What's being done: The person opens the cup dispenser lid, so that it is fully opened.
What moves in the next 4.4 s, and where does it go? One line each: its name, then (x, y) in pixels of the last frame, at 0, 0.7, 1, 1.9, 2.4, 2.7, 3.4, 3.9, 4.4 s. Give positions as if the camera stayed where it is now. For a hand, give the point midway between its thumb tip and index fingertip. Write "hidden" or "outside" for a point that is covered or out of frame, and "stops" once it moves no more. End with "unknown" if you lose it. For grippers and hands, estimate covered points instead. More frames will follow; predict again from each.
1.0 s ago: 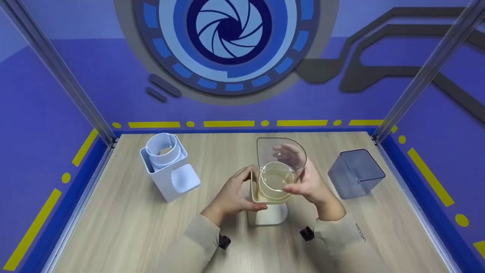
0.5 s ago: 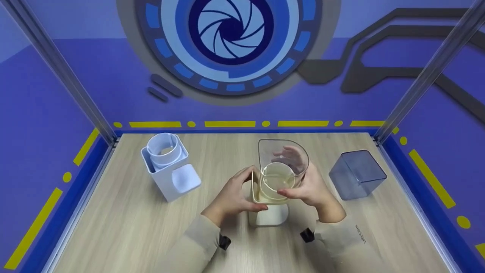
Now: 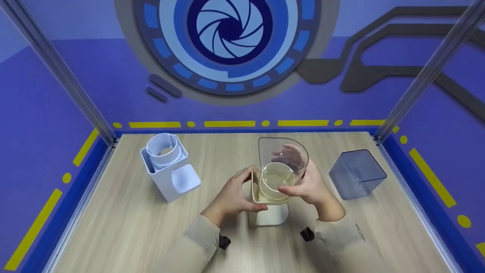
clear plastic dispenser lid: (281, 164) (279, 162) (291, 152) (310, 131) (303, 135) (291, 144) (282, 149) (273, 151) (269, 152)
right hand: (281, 170) (281, 168) (289, 159) (311, 138) (304, 142) (295, 150) (287, 154) (281, 154) (276, 157)

